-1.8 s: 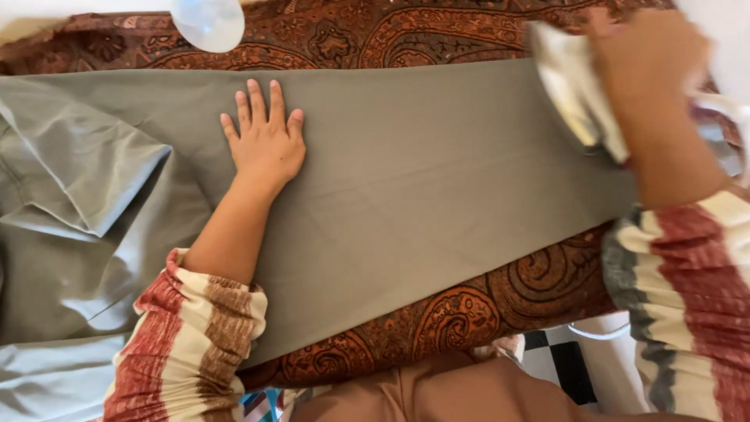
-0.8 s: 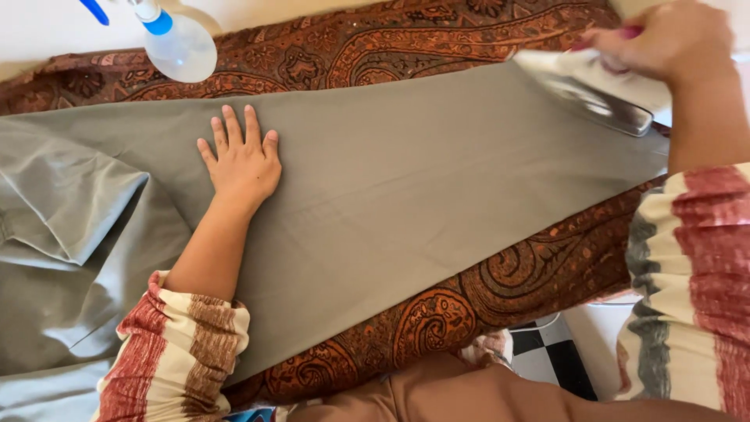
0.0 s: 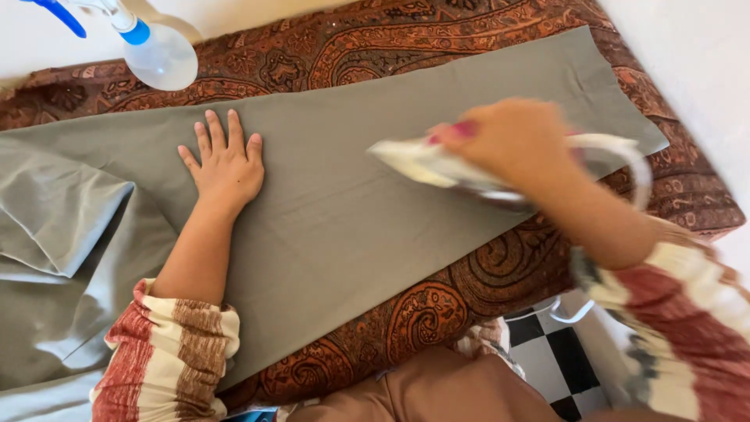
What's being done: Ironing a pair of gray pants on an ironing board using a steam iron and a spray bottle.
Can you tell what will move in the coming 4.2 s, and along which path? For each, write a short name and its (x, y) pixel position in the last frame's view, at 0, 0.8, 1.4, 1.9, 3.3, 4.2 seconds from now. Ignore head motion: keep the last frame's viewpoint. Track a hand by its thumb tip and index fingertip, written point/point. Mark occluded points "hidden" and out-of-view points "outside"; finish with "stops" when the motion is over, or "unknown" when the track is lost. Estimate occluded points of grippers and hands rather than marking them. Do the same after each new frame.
white and pink steam iron: (469, 168) (545, 173) (600, 134) (613, 79) (602, 142) (562, 122)
left hand: (255, 135)/(231, 116) (253, 138)/(225, 115) (255, 138)/(226, 115) (257, 138)/(226, 115) (265, 138)/(227, 113) (276, 149)/(248, 115)
right hand: (443, 135)/(470, 134) (527, 146)/(569, 138) (589, 104)/(624, 119) (612, 10)/(658, 57) (591, 102)/(623, 114) (538, 75)/(577, 99)

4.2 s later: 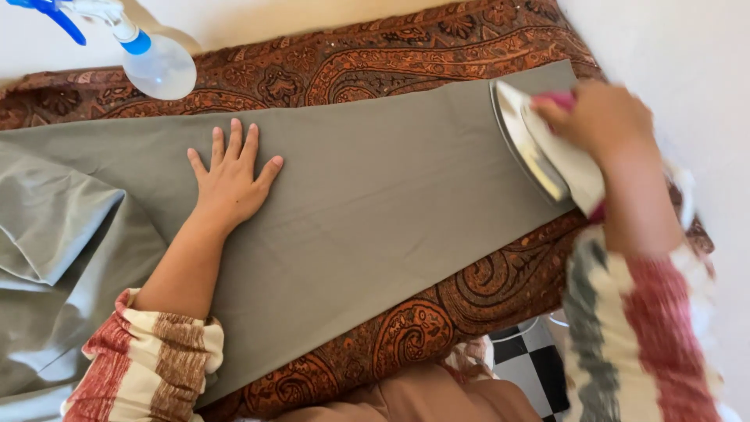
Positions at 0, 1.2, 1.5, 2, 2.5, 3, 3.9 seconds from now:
white and pink steam iron: (557, 147) (537, 230) (483, 166) (534, 122) (588, 151) (638, 252) outside
right hand: (534, 101)/(572, 125) (528, 192)/(570, 193) (466, 125)/(513, 132) (530, 69)/(575, 96) (571, 112)/(593, 116) (647, 237)/(647, 222) outside

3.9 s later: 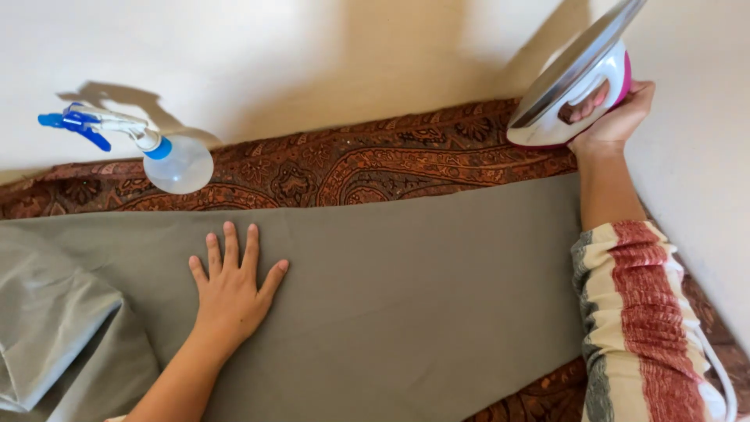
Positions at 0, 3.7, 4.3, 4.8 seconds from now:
white and pink steam iron: (577, 84) (603, 139) stops
gray pants: (305, 322) (305, 322) (301, 375) (311, 361)
left hand: (283, 269)/(248, 228) outside/(323, 346) (388, 320)/(385, 310) (381, 282)/(389, 248)
right hand: (643, 81)/(615, 93) (657, 348)/(658, 298) (571, 382)/(570, 370) (625, 332)/(613, 313)

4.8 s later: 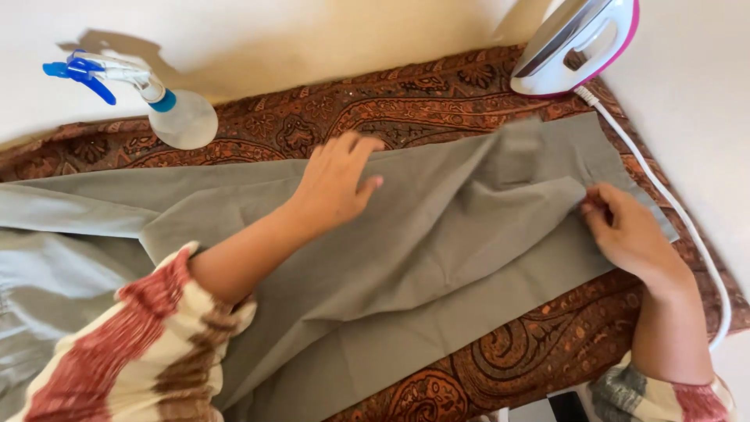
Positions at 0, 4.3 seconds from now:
gray pants: (316, 275) (282, 284)
left hand: (372, 180)/(377, 146) (83, 253)/(15, 225)
right hand: (588, 211)/(579, 199) (596, 119)/(617, 127)

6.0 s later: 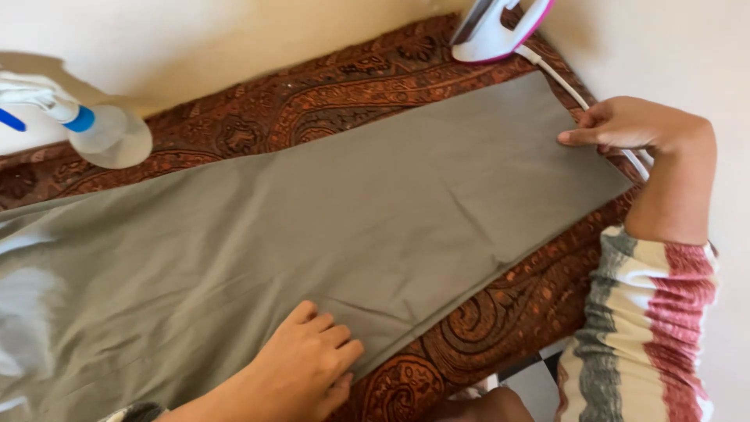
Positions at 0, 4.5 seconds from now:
gray pants: (258, 270) (273, 286)
left hand: (344, 376)/(344, 363) outside

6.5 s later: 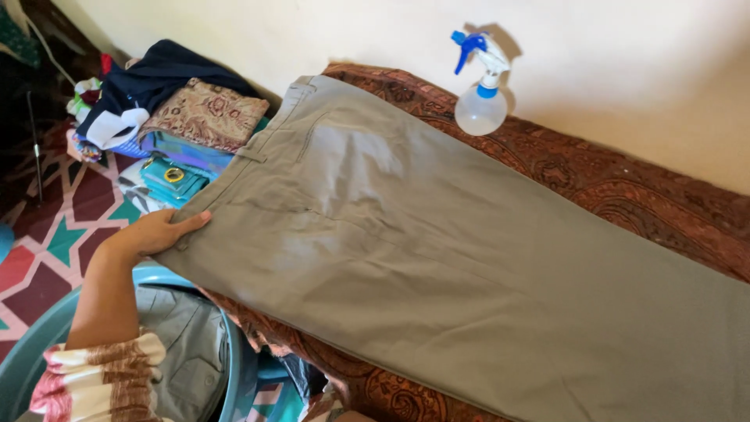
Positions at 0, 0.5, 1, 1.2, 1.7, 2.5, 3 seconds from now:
gray pants: (469, 270) (500, 262) stops
clear spray bottle with blue trigger: (484, 98) (484, 98) (498, 71) (500, 77) (678, 156) (740, 395) (619, 279)
left hand: (207, 217)/(186, 233) (449, 139)/(426, 76) (521, 50)/(473, 30) (509, 60)/(478, 31) (743, 129)/outside outside (697, 301)/(719, 303)

